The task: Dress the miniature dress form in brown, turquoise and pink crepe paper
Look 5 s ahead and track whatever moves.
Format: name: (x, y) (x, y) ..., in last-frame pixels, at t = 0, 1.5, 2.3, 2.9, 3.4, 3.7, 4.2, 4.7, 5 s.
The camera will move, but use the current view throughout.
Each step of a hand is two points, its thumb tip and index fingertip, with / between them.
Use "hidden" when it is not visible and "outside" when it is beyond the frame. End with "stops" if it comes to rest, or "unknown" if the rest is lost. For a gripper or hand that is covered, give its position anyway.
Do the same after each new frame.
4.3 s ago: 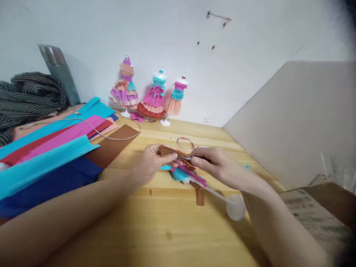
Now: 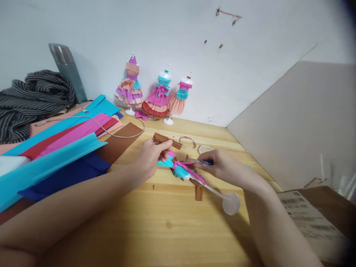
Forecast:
pleated brown crepe paper: (167, 141) (167, 130) (172, 161) (160, 179) (168, 174) (166, 174) (162, 173) stops
miniature dress form with turquoise and pink paper: (188, 174) (162, 171) (165, 175) stops
small blue-handled thread snips: (201, 162) (181, 150) (179, 154) (174, 171) (181, 148) (174, 159) stops
left hand: (174, 141)/(168, 148) (171, 132)/(167, 138) (179, 154)/(173, 160) (164, 175)/(159, 180) (170, 170)/(166, 175) (167, 171)/(167, 169) (161, 170)/(155, 166) (156, 160)/(152, 169) (154, 158)/(152, 169)
right hand: (194, 163)/(206, 174) (170, 158)/(179, 164) (173, 159)/(174, 160) (172, 176)/(173, 179) (173, 155)/(177, 160) (167, 166)/(169, 167) (166, 165)/(173, 170) (168, 166)/(177, 171) (169, 166)/(177, 170)

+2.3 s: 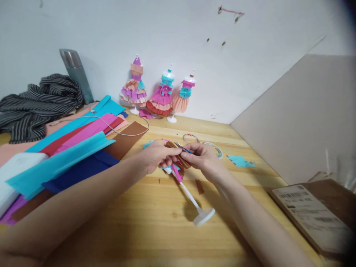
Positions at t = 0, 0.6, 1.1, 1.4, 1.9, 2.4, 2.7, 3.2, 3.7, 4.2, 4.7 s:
pleated brown crepe paper: (178, 156) (166, 173) (174, 168) (172, 168) (168, 168) (168, 168) (168, 169) (168, 171) (170, 171) (167, 173) (170, 168)
miniature dress form with turquoise and pink paper: (175, 172) (175, 172) (175, 172) (175, 172) (175, 172) (175, 172) (175, 172) (175, 172) (172, 169) (171, 170) (174, 163)
small blue-handled thread snips: (185, 149) (179, 166) (186, 144) (180, 154) (179, 155) (181, 157) (181, 156) (182, 157) (183, 151) (177, 156) (184, 149)
left hand: (184, 149)/(179, 155) (170, 169)/(165, 174) (175, 165)/(172, 169) (172, 166)/(172, 164) (167, 165)/(161, 161) (162, 156)/(158, 165) (160, 154)/(159, 165) (156, 157)/(150, 167) (165, 158)/(159, 168) (167, 160)/(163, 171) (170, 154)/(170, 156)
right hand: (178, 154)/(179, 155) (177, 171)/(179, 173) (178, 150)/(183, 155) (173, 161)/(175, 162) (172, 160)/(179, 165) (174, 161)/(182, 166) (175, 161)/(183, 165) (175, 160)/(183, 165) (175, 153)/(183, 161) (168, 160)/(175, 162) (170, 154)/(179, 156)

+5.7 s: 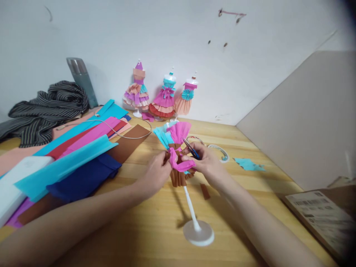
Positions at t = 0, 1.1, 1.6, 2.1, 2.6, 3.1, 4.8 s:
pleated brown crepe paper: (179, 174) (178, 173) (171, 162) (170, 164) (169, 165) (171, 167) (176, 172)
miniature dress form with turquoise and pink paper: (181, 168) (172, 170) (164, 162) (165, 161) (165, 163) (166, 165) hidden
small blue-handled thread snips: (192, 150) (188, 154) (188, 156) (184, 162) (188, 160) (188, 155) (191, 156)
left hand: (179, 158)/(179, 160) (178, 152)/(181, 156) (165, 149)/(173, 153) (166, 149)/(174, 153) (165, 150)/(175, 153) (166, 152)/(178, 155) unknown
right hand: (178, 157)/(186, 156) (179, 157)/(184, 160) (182, 159)/(189, 160) (177, 166)/(180, 170) (181, 162)/(185, 169) (179, 159)/(183, 160) (184, 158)/(188, 166)

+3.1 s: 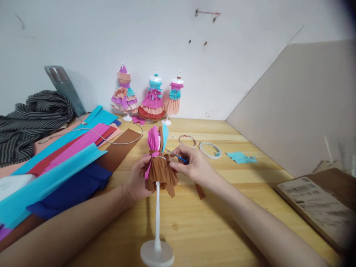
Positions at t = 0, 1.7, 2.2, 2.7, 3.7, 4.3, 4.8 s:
pleated brown crepe paper: (162, 171) (167, 176) (163, 175) (162, 175) (167, 177) (165, 178) (169, 180)
small blue-handled thread snips: (179, 156) (181, 158) (181, 166) (177, 169) (179, 157) (176, 163) (173, 159)
right hand: (170, 162)/(174, 163) (175, 161)/(179, 168) (174, 169)/(179, 177) (172, 173)/(174, 180) (174, 164)/(181, 168) (168, 169)/(178, 174) (168, 159)/(180, 174)

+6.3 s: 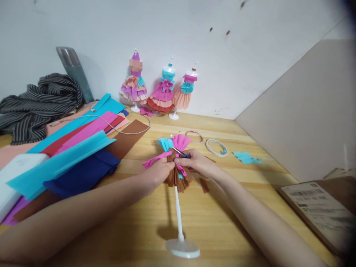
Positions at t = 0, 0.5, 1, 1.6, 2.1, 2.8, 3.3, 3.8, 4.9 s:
pleated brown crepe paper: (177, 176) (194, 168) (187, 169) (181, 172) (180, 172) (177, 171) (186, 173) (186, 174) (175, 171)
miniature dress form with turquoise and pink paper: (175, 168) (193, 162) (190, 162) (184, 164) (183, 163) (181, 163) (187, 164) (187, 165) (180, 161)
small blue-handled thread snips: (182, 154) (190, 150) (198, 146) (194, 149) (192, 149) (189, 151) (196, 150) (194, 149) (191, 150)
left hand: (182, 163)/(184, 157) (186, 147)/(185, 156) (186, 155)/(174, 159) (183, 154)/(173, 159) (179, 155)/(171, 159) (175, 157)/(169, 161) (186, 158)/(182, 163) (186, 157)/(182, 171) (181, 149)/(184, 158)

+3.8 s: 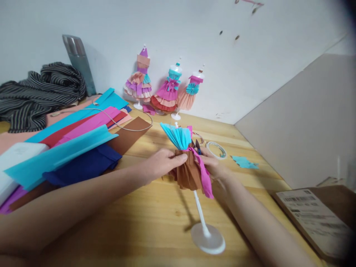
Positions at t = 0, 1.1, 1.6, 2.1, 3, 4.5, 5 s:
pleated brown crepe paper: (189, 173) (177, 170) (178, 173) (180, 173) (181, 170) (184, 163) (180, 160)
miniature dress form with turquoise and pink paper: (189, 164) (183, 160) (180, 161) (179, 162) (178, 160) (180, 158) (177, 155)
small blue-handled thread snips: (197, 149) (195, 150) (190, 152) (189, 151) (188, 150) (204, 147) (195, 147)
left hand: (190, 157)/(184, 170) (185, 148)/(187, 157) (184, 150)/(186, 157) (186, 149)/(190, 159) (180, 150)/(187, 157) (186, 145)/(188, 153) (183, 145)/(183, 149)
right hand: (191, 158)/(189, 159) (181, 155)/(189, 161) (178, 159)/(184, 162) (175, 158)/(182, 162) (178, 153)/(184, 165) (193, 149)/(198, 157) (189, 151)/(190, 160)

